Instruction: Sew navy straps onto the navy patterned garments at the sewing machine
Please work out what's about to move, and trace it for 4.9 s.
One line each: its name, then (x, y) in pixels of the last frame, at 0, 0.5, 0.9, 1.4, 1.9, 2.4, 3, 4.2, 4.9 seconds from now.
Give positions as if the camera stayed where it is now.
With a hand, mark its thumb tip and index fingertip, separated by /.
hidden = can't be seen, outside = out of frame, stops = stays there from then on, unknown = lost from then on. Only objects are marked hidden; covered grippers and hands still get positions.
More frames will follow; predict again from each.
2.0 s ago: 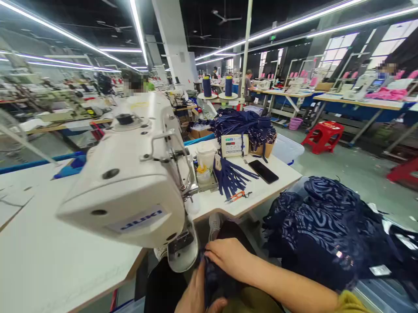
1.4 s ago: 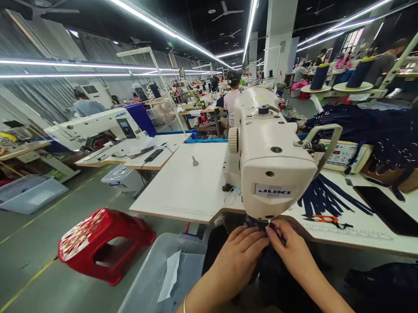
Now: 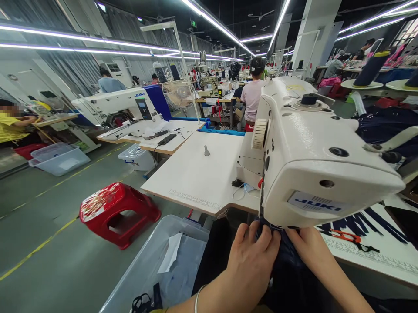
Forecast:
navy patterned garment: (289, 271) (287, 270) (295, 269) (290, 276) (291, 274) (291, 273) (285, 247) (293, 287) (287, 288)
left hand: (271, 249)/(278, 232) (269, 245)/(274, 231) (299, 275)/(281, 234) (279, 264)/(284, 241) (280, 256)/(282, 233) (278, 256)/(282, 233) (267, 244)/(273, 230) (279, 244)/(279, 251) (288, 256)/(284, 245)
right hand: (285, 221)/(280, 221) (282, 222)/(283, 229) (285, 221)/(283, 224) (287, 227)/(287, 226) (286, 223)/(286, 219) (286, 223)/(285, 221) (290, 217)/(286, 221) (330, 200)/(322, 204) (351, 210)/(344, 209)

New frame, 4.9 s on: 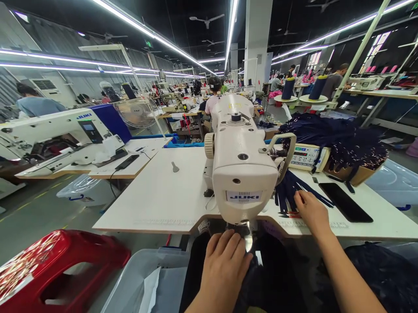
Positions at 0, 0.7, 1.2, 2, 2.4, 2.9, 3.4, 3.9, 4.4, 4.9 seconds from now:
navy patterned garment: (251, 280) (244, 276) (237, 283) (241, 282) (242, 283) (244, 282) (249, 273) (253, 273) (253, 270) (252, 273)
navy strap: hidden (298, 212) (254, 225) (255, 224) (255, 224) hidden hidden hidden hidden hidden
left hand: (249, 249)/(247, 241) (247, 252)/(250, 243) (241, 253)/(247, 245) (245, 258)/(251, 248) (247, 254)/(251, 246) (249, 255)/(248, 238) (252, 249)/(247, 232) (251, 248)/(245, 231) (250, 256)/(244, 233) (250, 255)/(247, 235)
right hand: (296, 194)/(293, 195) (288, 197)/(286, 204) (250, 226)/(255, 231) (249, 225)/(250, 225) (249, 226)/(251, 226) (249, 217)/(248, 213) (246, 216)/(243, 213) (242, 216)/(241, 216) (243, 217)/(243, 220) (246, 215)/(242, 214)

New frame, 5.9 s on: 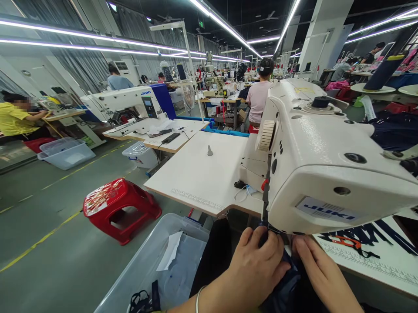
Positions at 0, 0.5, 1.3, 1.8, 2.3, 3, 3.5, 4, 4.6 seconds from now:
navy patterned garment: (291, 283) (291, 292) (296, 302) (287, 298) (292, 288) (295, 282) (315, 282) (318, 285) (285, 281)
left hand: (290, 266)/(285, 240) (287, 266)/(291, 242) outside/(275, 305) (276, 266)/(276, 249) (281, 262)/(287, 244) (285, 260)/(286, 240) outside/(286, 244) (298, 299)/(286, 246) (267, 259)/(283, 250)
right hand: (293, 244)/(287, 241) (288, 261)/(279, 257) (300, 271)/(296, 282) (283, 261)/(280, 256) (292, 234)/(293, 237) (296, 238)/(295, 240) unknown

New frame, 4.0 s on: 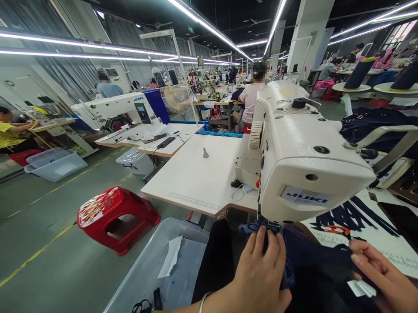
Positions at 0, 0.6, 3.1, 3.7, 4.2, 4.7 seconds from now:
navy patterned garment: (310, 270) (281, 269) (275, 266) (280, 269) (284, 267) (284, 269)
left hand: (293, 284)/(280, 236) (263, 251)/(277, 240) (266, 258)/(279, 245) (263, 253)/(278, 246) (266, 248)/(277, 240) (265, 247)/(276, 237)
right hand: (345, 248)/(342, 245) (287, 235)/(282, 223) unknown

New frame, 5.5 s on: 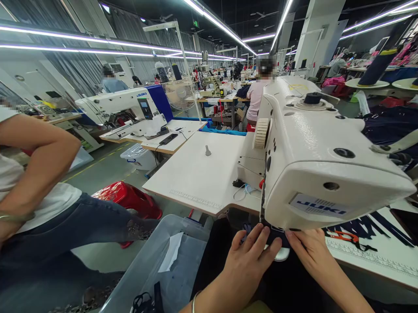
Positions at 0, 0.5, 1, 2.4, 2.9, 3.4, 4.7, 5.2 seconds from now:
navy patterned garment: (289, 276) (287, 274) (287, 274) (303, 284) (293, 288) (278, 294) (289, 300) (293, 309)
navy strap: hidden hidden hidden (216, 248) (234, 249) (262, 251) (285, 265) (293, 262)
left hand: (268, 252)/(279, 242) (268, 252)/(277, 241) (270, 254)/(278, 240) (203, 244)/(199, 249) (171, 219)/(168, 223) (258, 239)/(258, 246) (279, 266)/(278, 272) (288, 277)/(286, 274)

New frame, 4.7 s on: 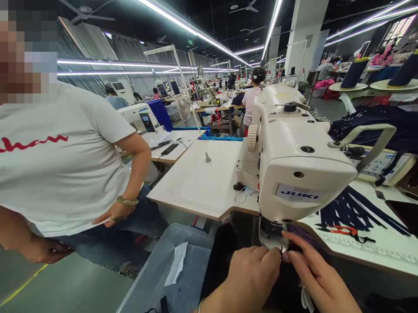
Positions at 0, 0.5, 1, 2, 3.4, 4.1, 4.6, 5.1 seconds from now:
navy patterned garment: (289, 287) (293, 295) (280, 287) (291, 306) (285, 278) (289, 268) (294, 273) (295, 272)
navy strap: (283, 256) (291, 252) (278, 265) (291, 266) (293, 235) (280, 230) hidden hidden
left hand: (278, 257)/(278, 263) (287, 266)/(286, 265) (263, 262)/(268, 254) (281, 277)/(282, 276) (276, 247)/(275, 243) (274, 258)/(285, 246) (283, 253)/(282, 234) (283, 251)/(281, 231)
right hand: (290, 255)/(279, 237) (301, 254)/(293, 239) (288, 273)/(288, 282) (290, 273)/(283, 270) (287, 245)/(285, 244) (285, 221)/(281, 219) (283, 217)/(278, 217) (282, 214)/(277, 212)

